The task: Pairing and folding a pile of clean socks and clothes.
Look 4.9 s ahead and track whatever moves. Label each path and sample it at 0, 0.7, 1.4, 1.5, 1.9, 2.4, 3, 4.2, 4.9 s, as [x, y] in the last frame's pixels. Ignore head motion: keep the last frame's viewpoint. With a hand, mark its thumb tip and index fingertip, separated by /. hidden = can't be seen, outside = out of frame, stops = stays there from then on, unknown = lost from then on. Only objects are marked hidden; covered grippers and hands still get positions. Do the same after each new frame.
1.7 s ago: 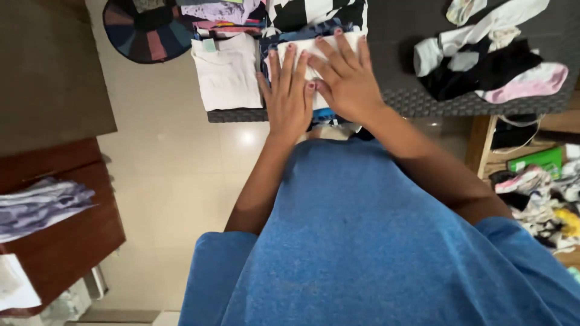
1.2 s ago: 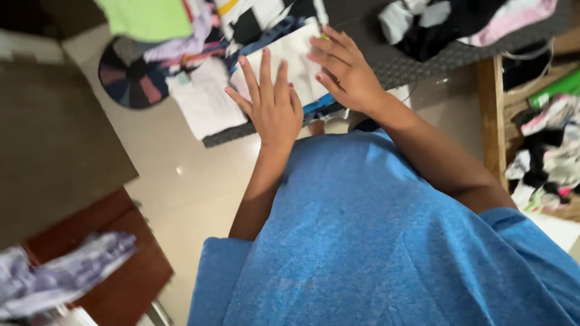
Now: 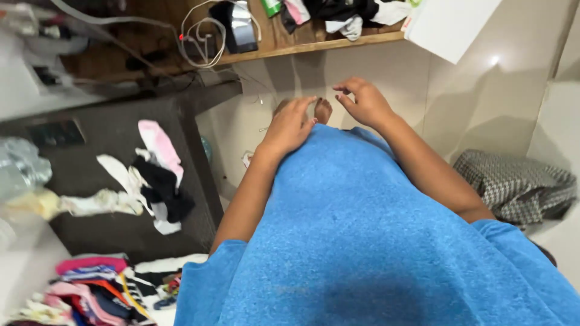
black socks: [340, 9] [340, 9] outside outside outside outside [244, 47] [125, 210] [98, 222]
hot pink and white sock: hidden hidden outside outside outside outside [207, 22] [81, 229] [81, 229]
left hand: [314, 123]/[314, 97] [321, 43]/[316, 31] outside outside outside outside [233, 52]/[228, 59] [134, 226]/[137, 242] [97, 223]/[73, 242]
right hand: [338, 97]/[334, 89] [365, 39]/[371, 22] [360, 5]/outside outside outside outside [260, 52]/[223, 4] [128, 182]/[103, 191] [106, 203]/[97, 201]

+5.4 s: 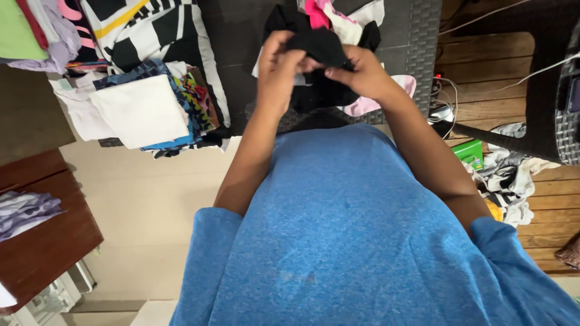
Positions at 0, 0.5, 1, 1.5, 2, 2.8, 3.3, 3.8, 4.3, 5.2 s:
black socks: [319, 49] [308, 68] [298, 99] [318, 58] [286, 50] [266, 58] [313, 63] [288, 93] [301, 81] [313, 76]
left hand: [303, 53]/[302, 39] [256, 56]/[257, 61] [267, 105]/[260, 91] [308, 55]/[310, 51] [251, 52]/[259, 44] [222, 57]/[249, 62] [257, 84]/[244, 72] [263, 85]/[268, 80] [271, 96]/[269, 64] [292, 83]/[285, 76]
right hand: [329, 78]/[327, 58] [360, 85]/[364, 63] [333, 70]/[331, 55] [318, 50]/[322, 41] [325, 63]/[324, 60] [298, 78]/[291, 61] [340, 78]/[348, 73] [310, 96]/[312, 72] [333, 71]/[331, 68] [336, 71]/[323, 66]

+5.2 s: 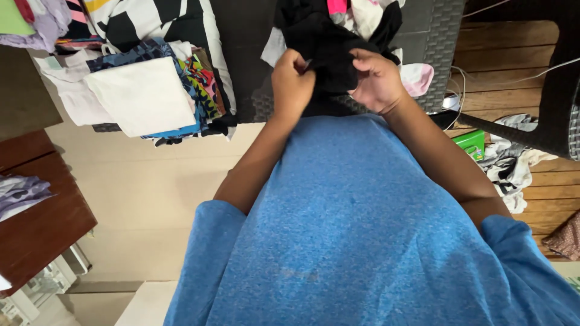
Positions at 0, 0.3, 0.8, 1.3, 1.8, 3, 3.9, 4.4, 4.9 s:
black socks: [331, 65] [338, 76] [339, 88] [320, 72] [323, 71] [322, 71] [327, 55] [323, 44] [339, 52]
black socks: [301, 20] [301, 20] [301, 20] [301, 20] [301, 20] [301, 20] outside hidden hidden
left hand: [307, 71]/[300, 64] [302, 57]/[325, 61] [310, 54]/[324, 70] [308, 71]/[301, 70] [241, 44]/[272, 45] [273, 66]/[277, 54] [302, 23]/[287, 11] [291, 42]/[290, 20] [303, 68]/[313, 10]
right hand: [358, 62]/[343, 56] [366, 47]/[351, 53] [362, 62]/[350, 70] [332, 83]/[330, 79] [358, 82]/[356, 72] [374, 73]/[376, 67] [360, 48]/[362, 35] [339, 50]/[339, 34] [375, 63]/[381, 45]

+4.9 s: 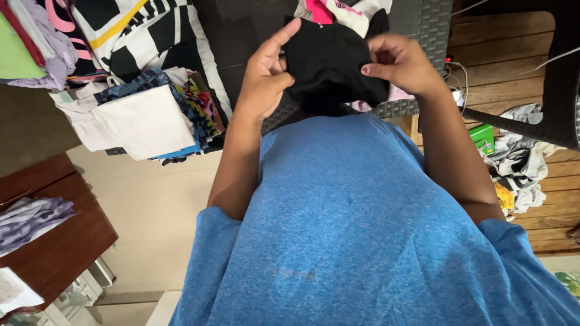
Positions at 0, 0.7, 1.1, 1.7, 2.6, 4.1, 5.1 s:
black socks: [328, 62] [329, 70] [328, 70] [323, 64] [327, 79] [339, 68] [339, 68]
left hand: [293, 81]/[297, 25] [295, 49]/[285, 47] [283, 39]/[292, 35] [287, 42]/[294, 37] [306, 88]/[295, 81] [315, 89]/[308, 47] [325, 93]/[323, 47]
right hand: [365, 68]/[370, 50] [416, 43]/[422, 44] [409, 62]/[400, 34] [337, 51]/[337, 34] [349, 81]/[351, 57] [386, 62]/[388, 44] [364, 55]/[376, 48]

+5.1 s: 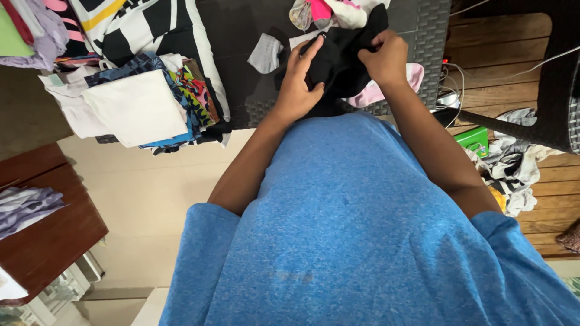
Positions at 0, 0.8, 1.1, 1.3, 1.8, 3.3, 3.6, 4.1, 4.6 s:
black socks: [337, 62] [332, 57] [332, 56] [332, 58] [340, 55] [335, 55] [326, 55] [331, 56] [324, 66]
left hand: [322, 86]/[322, 38] [328, 80]/[323, 26] [326, 81]/[323, 22] [328, 87]/[324, 24] [331, 88]/[337, 27] [308, 53]/[314, 28] [319, 52]/[324, 42] [324, 53]/[315, 49] [325, 62]/[320, 63]
right hand: [363, 51]/[375, 44] [352, 49]/[348, 44] [344, 52]/[344, 30] [350, 52]/[335, 42] [352, 46]/[373, 29] [352, 61]/[353, 43] [350, 71]/[344, 63] [343, 50]/[345, 50] [330, 71]/[342, 60]

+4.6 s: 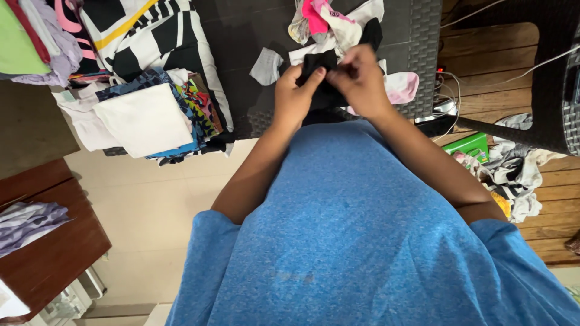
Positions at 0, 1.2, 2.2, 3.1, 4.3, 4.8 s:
black socks: [323, 77] [307, 86] [192, 63] hidden hidden hidden
pale pink and white sock: [399, 89] [399, 89] [399, 89] [399, 89] [366, 96] [375, 83]
black socks: hidden [365, 59] [365, 59] [318, 89] [284, 69] [257, 75]
grey sock: [266, 66] [266, 66] hidden [266, 54] [295, 60] [295, 60]
left hand: [324, 73]/[319, 74] [315, 83]/[303, 56] [172, 64]/[168, 53] [286, 79]/[280, 48] [266, 48]/[262, 43] [271, 85]/[232, 84]
right hand: [329, 82]/[340, 71] [326, 90]/[305, 72] [208, 48]/[207, 43] [342, 50]/[340, 28] [391, 80]/[398, 74] [382, 75]/[380, 65]

